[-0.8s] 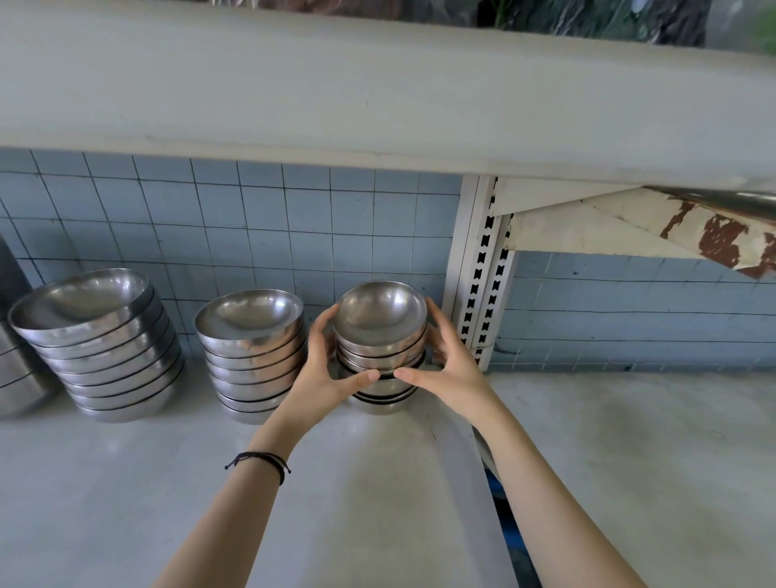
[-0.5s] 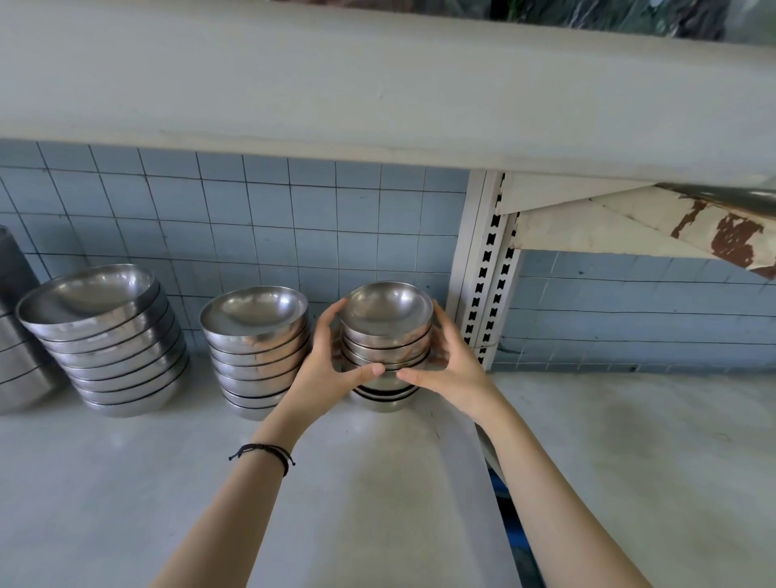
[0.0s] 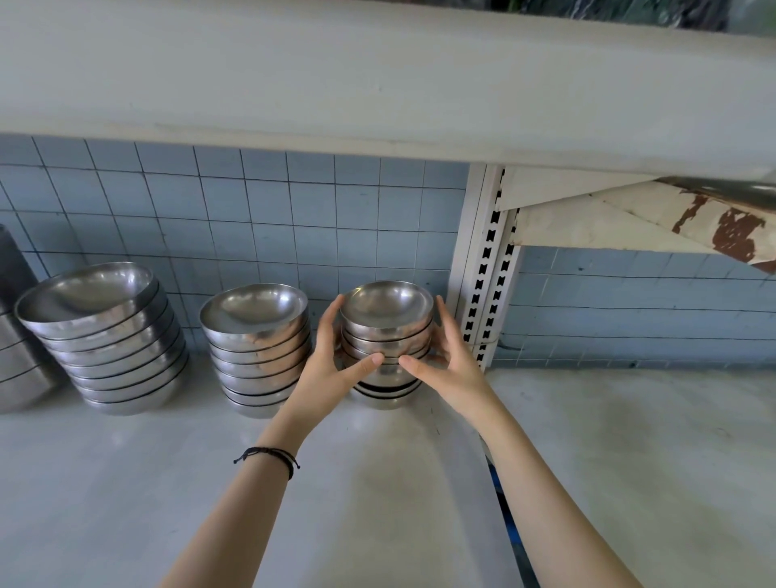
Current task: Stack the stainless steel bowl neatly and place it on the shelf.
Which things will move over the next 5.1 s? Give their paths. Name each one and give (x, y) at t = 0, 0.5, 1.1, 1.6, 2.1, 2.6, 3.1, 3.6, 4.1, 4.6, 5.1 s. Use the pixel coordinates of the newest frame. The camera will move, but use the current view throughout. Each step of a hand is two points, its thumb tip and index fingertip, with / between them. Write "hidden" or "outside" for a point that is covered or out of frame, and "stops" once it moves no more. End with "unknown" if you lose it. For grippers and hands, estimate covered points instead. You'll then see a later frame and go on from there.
left hand: (379, 358)/(345, 299) (379, 350)/(344, 293) (380, 357)/(355, 301) (382, 350)/(357, 302) (362, 320)/(352, 292) (372, 317)/(345, 285) (381, 353)/(343, 292) (388, 391)/(339, 307) (382, 399)/(351, 324) (384, 389)/(333, 310) (379, 356)/(339, 300)
right hand: (394, 360)/(435, 296) (397, 346)/(428, 300) (399, 355)/(431, 297) (396, 354)/(428, 296) (408, 331)/(428, 289) (405, 329)/(429, 283) (393, 357)/(432, 288) (389, 396)/(436, 299) (390, 400)/(432, 305) (391, 398)/(435, 306) (393, 359)/(447, 292)

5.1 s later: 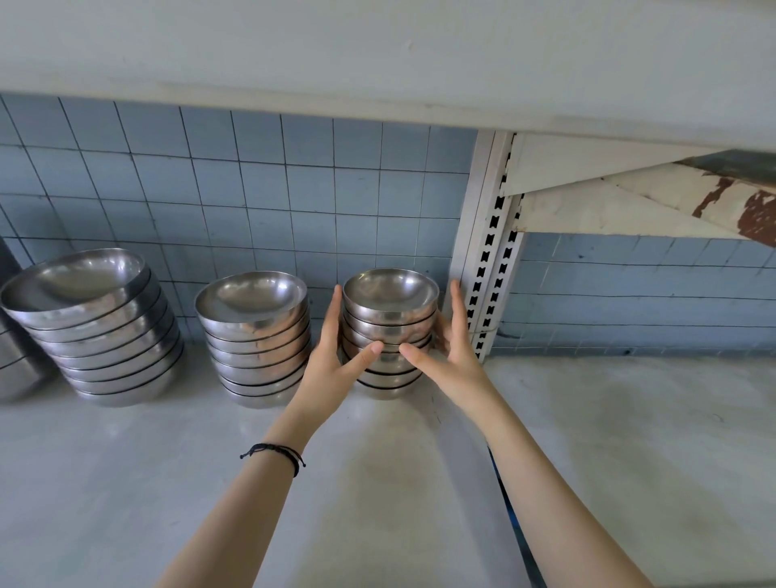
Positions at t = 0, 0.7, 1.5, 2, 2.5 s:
left hand: (380, 345)/(339, 288) (380, 338)/(341, 289) (384, 357)/(338, 294) (359, 308)/(340, 278) (375, 321)/(337, 281)
right hand: (395, 348)/(450, 279) (404, 337)/(440, 286) (393, 347)/(442, 284) (413, 315)/(437, 280) (408, 324)/(436, 280)

